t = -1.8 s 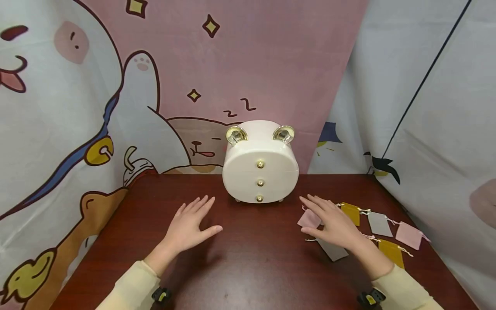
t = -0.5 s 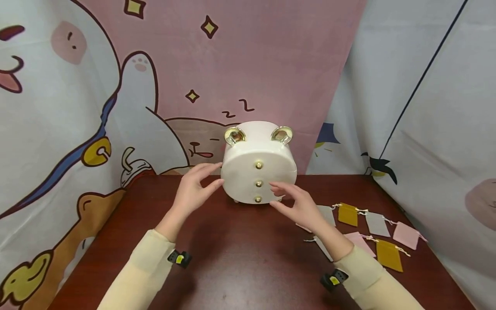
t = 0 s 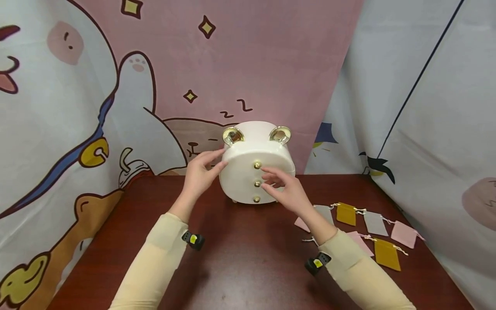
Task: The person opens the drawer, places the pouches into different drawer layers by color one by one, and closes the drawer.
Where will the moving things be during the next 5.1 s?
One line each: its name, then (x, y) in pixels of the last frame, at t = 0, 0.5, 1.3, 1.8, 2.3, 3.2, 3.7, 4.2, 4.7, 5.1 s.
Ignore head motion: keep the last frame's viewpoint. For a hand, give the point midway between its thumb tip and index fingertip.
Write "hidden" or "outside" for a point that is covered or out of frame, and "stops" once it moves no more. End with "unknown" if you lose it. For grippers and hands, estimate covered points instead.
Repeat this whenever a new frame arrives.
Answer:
cream top drawer with gold knob: (257, 164) (257, 164) (256, 164) (257, 168) (257, 175) (258, 186) (260, 191) stops
left hand: (231, 156) (232, 148) (235, 146) stops
right hand: (267, 178) (263, 170) (260, 166) (261, 172) (261, 183) (264, 197) (265, 205) (265, 210) (276, 214) (301, 220)

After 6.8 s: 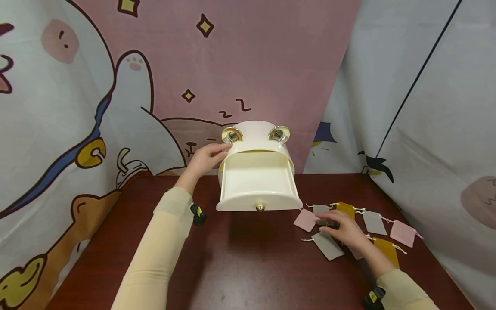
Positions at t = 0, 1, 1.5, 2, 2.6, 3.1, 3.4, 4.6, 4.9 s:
pink drawstring pouch: (305, 220) (305, 220) (305, 220) (306, 221) (311, 212) (317, 197) (320, 186) (287, 171) (273, 170)
right hand: (323, 223) (315, 213) (315, 213) (315, 212) (321, 201) (329, 185) (332, 174) (296, 156) (281, 156)

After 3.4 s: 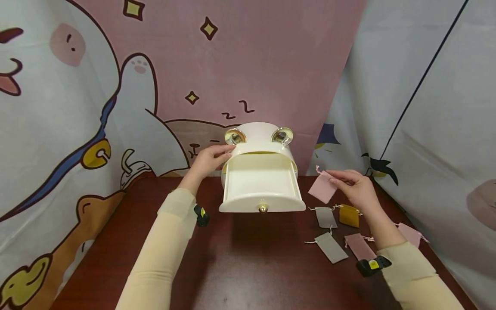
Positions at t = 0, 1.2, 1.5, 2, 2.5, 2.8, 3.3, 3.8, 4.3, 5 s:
pink drawstring pouch: (323, 188) (290, 172) (275, 172) (260, 175) (247, 183) stops
right hand: (336, 175) (299, 157) (284, 158) (266, 161) (260, 159) (266, 160) (289, 170) (312, 185) (335, 202) (354, 224)

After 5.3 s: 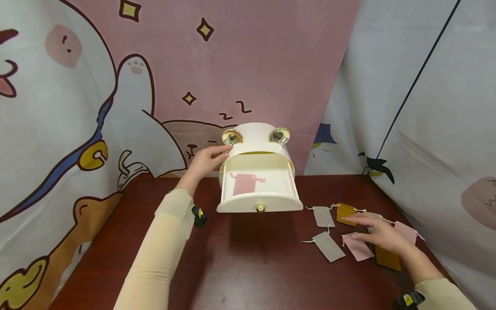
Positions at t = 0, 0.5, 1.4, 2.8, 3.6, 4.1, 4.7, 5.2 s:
pink drawstring pouch: (357, 247) (357, 247) (358, 247) (353, 240) (341, 218) (327, 202) (305, 181) (282, 175)
right hand: (353, 230) (352, 234) (353, 236) (352, 229) (345, 205) (332, 189) (310, 166) (286, 159)

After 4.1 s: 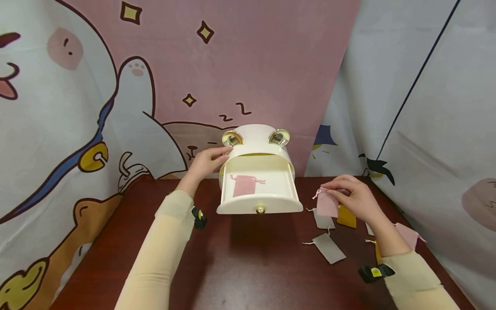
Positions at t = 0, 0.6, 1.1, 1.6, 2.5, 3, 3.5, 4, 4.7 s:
pink drawstring pouch: (327, 203) (305, 182) (282, 177) (274, 182) (272, 186) stops
right hand: (332, 191) (310, 168) (285, 161) (277, 165) (304, 177) (329, 190) (353, 208) (376, 216) (401, 225)

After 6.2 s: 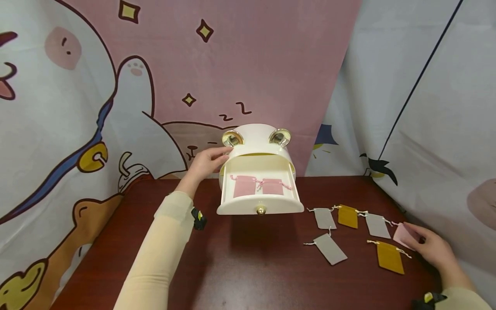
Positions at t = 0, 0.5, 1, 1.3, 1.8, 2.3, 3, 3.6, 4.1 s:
pink drawstring pouch: (405, 236) (406, 236) (406, 238) (407, 238) (404, 230) (394, 218) (360, 204) (333, 192) (314, 180)
right hand: (412, 229) (412, 229) (417, 228) (419, 227) (413, 219) (403, 208) (370, 195) (340, 182) (321, 172)

